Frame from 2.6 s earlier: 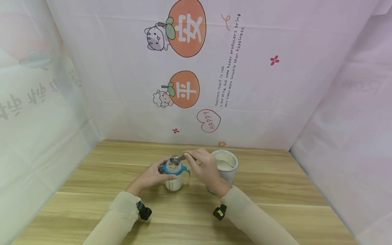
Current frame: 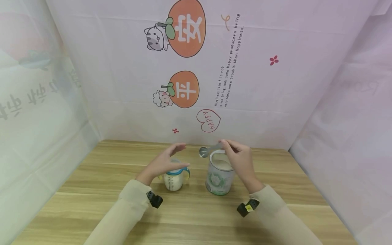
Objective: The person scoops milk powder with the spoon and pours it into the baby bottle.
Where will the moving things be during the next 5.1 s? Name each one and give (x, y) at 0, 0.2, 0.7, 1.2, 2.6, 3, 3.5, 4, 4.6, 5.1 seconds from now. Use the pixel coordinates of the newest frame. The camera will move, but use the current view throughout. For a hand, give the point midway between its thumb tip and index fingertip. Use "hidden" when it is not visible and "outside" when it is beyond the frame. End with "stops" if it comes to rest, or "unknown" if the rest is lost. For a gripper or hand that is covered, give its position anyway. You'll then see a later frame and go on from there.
metal measuring spoon: (211, 149) (216, 149) (225, 150) (229, 156) (224, 162) (221, 164) (220, 164) (221, 164) (228, 161) (230, 159)
left hand: (191, 154) (196, 153) (207, 155) (216, 159) (227, 163) stops
right hand: (225, 142) (230, 142) (239, 144) (240, 149) (228, 157) (223, 163) (221, 163) (225, 158) (236, 152) (241, 149)

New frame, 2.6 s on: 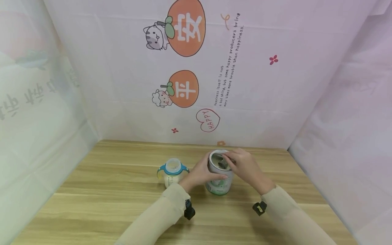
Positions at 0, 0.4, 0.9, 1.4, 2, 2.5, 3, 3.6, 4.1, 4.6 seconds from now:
metal measuring spoon: (224, 161) (221, 163) (220, 164) (221, 164) (228, 160) (229, 158) (231, 159) (231, 157) stops
right hand: (227, 157) (223, 163) (221, 163) (225, 157) (236, 151) (241, 149) (243, 150) (243, 148) stops

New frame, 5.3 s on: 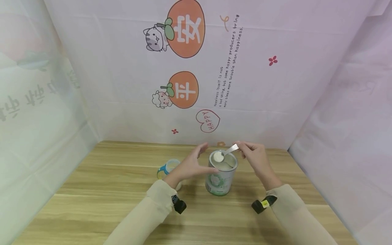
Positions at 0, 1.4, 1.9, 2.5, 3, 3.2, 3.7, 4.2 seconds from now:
metal measuring spoon: (227, 152) (195, 151) (187, 153) (181, 156) (179, 159) (178, 161) (177, 163) (177, 164)
left hand: (216, 155) (183, 156) (179, 165) stops
right hand: (239, 144) (207, 142) (199, 144) (191, 147) (187, 152) (184, 156) (182, 163) (181, 167)

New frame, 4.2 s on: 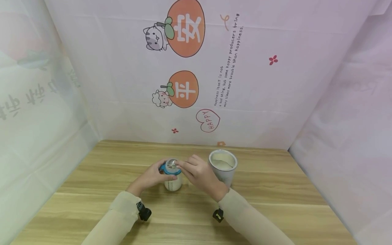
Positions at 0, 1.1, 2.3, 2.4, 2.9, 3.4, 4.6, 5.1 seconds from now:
metal measuring spoon: (176, 163) (176, 163) (182, 157) (183, 157) (187, 154) (194, 150) (225, 148) (228, 156)
left hand: (179, 167) (179, 167) (179, 168) (180, 167) (180, 163) (184, 156) (206, 154) (215, 158)
right hand: (181, 166) (182, 166) (192, 151) (193, 151) (198, 148) (207, 144) (237, 142) (237, 148)

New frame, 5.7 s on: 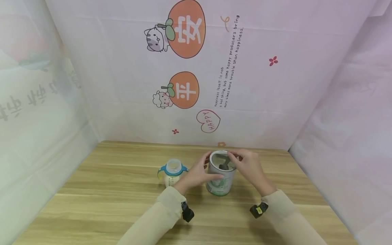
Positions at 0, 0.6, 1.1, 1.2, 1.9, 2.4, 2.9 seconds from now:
right hand: (232, 154) (230, 156) (232, 155) (232, 154) (234, 152) (237, 152) (240, 154)

